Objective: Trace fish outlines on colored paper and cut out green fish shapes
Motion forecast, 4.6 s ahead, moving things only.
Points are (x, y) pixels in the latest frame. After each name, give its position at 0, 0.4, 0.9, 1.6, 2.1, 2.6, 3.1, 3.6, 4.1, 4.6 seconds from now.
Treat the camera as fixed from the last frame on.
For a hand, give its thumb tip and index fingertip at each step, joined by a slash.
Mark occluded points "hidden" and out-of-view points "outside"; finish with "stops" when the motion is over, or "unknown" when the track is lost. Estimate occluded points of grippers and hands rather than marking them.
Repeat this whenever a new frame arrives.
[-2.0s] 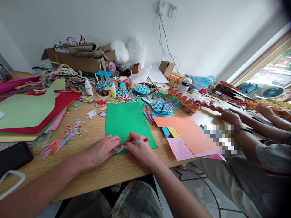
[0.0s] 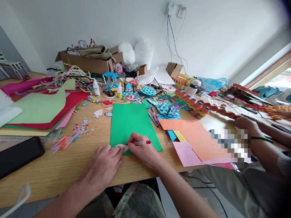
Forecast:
red and white pen: (139, 143) (135, 141) (134, 140) (133, 138) (132, 140) (130, 140) (130, 140) (127, 141) (126, 142) (125, 143)
long white paper fish template: (122, 148) (119, 147) (119, 148) (118, 148) (118, 148) (117, 148) (117, 148) (116, 149) stops
left hand: (119, 157)/(126, 149) (118, 158)/(126, 150) (118, 160)/(125, 151) (117, 160)/(124, 150) (117, 161)/(124, 150) (117, 161)/(125, 150) (115, 162)/(122, 152) (115, 165)/(122, 154) stops
right hand: (132, 144)/(130, 146) (128, 143)/(126, 145) (127, 143)/(125, 145) (125, 143)/(123, 144) (124, 143)/(123, 145) (122, 144)/(120, 145) (121, 145)/(120, 145) (119, 146)/(117, 147) (117, 147)/(115, 149) (117, 148)/(115, 150)

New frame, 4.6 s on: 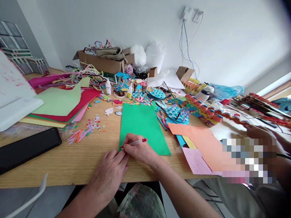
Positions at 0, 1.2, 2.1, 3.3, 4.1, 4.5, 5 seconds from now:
red and white pen: (135, 143) (143, 140) (147, 151) (146, 150) (148, 150) (161, 158) (167, 160)
long white paper fish template: (125, 149) (129, 148) (132, 148) (134, 145) (106, 143) hidden hidden
left hand: (124, 162)/(130, 154) (124, 163)/(130, 153) (130, 149)/(131, 148) (131, 146)/(133, 146) (101, 145)/(107, 145) (116, 151)/(121, 149) (120, 153)/(122, 152)
right hand: (127, 147)/(126, 148) (131, 140)/(130, 141) (140, 148)/(136, 143) (141, 147)/(137, 140) (142, 147)/(140, 139) (154, 156)/(152, 146) (155, 150)/(153, 146)

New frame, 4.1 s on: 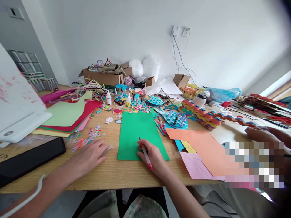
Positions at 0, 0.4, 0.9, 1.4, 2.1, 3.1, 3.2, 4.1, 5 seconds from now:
red and white pen: (146, 155) (159, 163) (163, 164) (142, 161) (139, 162) stops
left hand: (101, 152)/(107, 152) (115, 157)/(120, 155) (119, 159)/(121, 158) (119, 158)/(121, 155) stops
right hand: (140, 153)/(137, 145) (152, 162)/(149, 151) (151, 155)/(149, 151) (133, 155)/(132, 157) (131, 156)/(129, 158) (134, 160)/(130, 162) (134, 161)/(130, 163) (132, 157)/(129, 159) (132, 157)/(130, 159)

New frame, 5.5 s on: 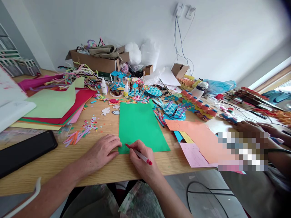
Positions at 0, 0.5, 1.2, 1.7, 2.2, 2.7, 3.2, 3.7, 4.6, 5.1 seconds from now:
right hand: (132, 149)/(130, 152) (135, 154)/(134, 156) (132, 149)/(129, 151) (135, 154)/(134, 156) (134, 152)/(133, 155) (132, 152)/(129, 154) stops

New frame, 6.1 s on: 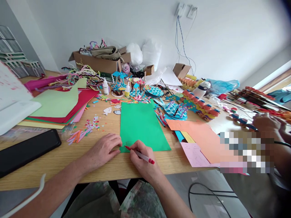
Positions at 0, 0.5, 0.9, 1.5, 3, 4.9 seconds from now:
red and white pen: (140, 155) (140, 155) (139, 154) (139, 154) (140, 154) (169, 169)
right hand: (132, 150)/(130, 152) (132, 151)/(130, 153) (132, 151)/(130, 153) (132, 151)/(130, 153) (132, 151)/(130, 152) (159, 156)/(157, 153)

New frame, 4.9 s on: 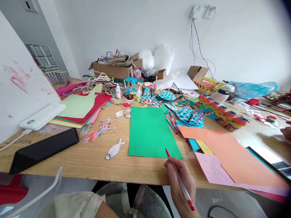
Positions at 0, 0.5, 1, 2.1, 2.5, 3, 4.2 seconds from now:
red and white pen: (180, 180) (179, 179) (183, 191) (172, 168) (172, 168) (172, 167) (179, 166)
bright green paper sheet: (151, 130) (151, 130) (151, 130) (151, 130) (151, 130) (155, 130) (168, 133)
right hand: (169, 164)/(167, 161) (168, 164)/(166, 162) (168, 167)/(161, 164) (162, 160)/(163, 153) (162, 161)/(163, 153) (162, 160)/(163, 153) (170, 154)/(171, 153)

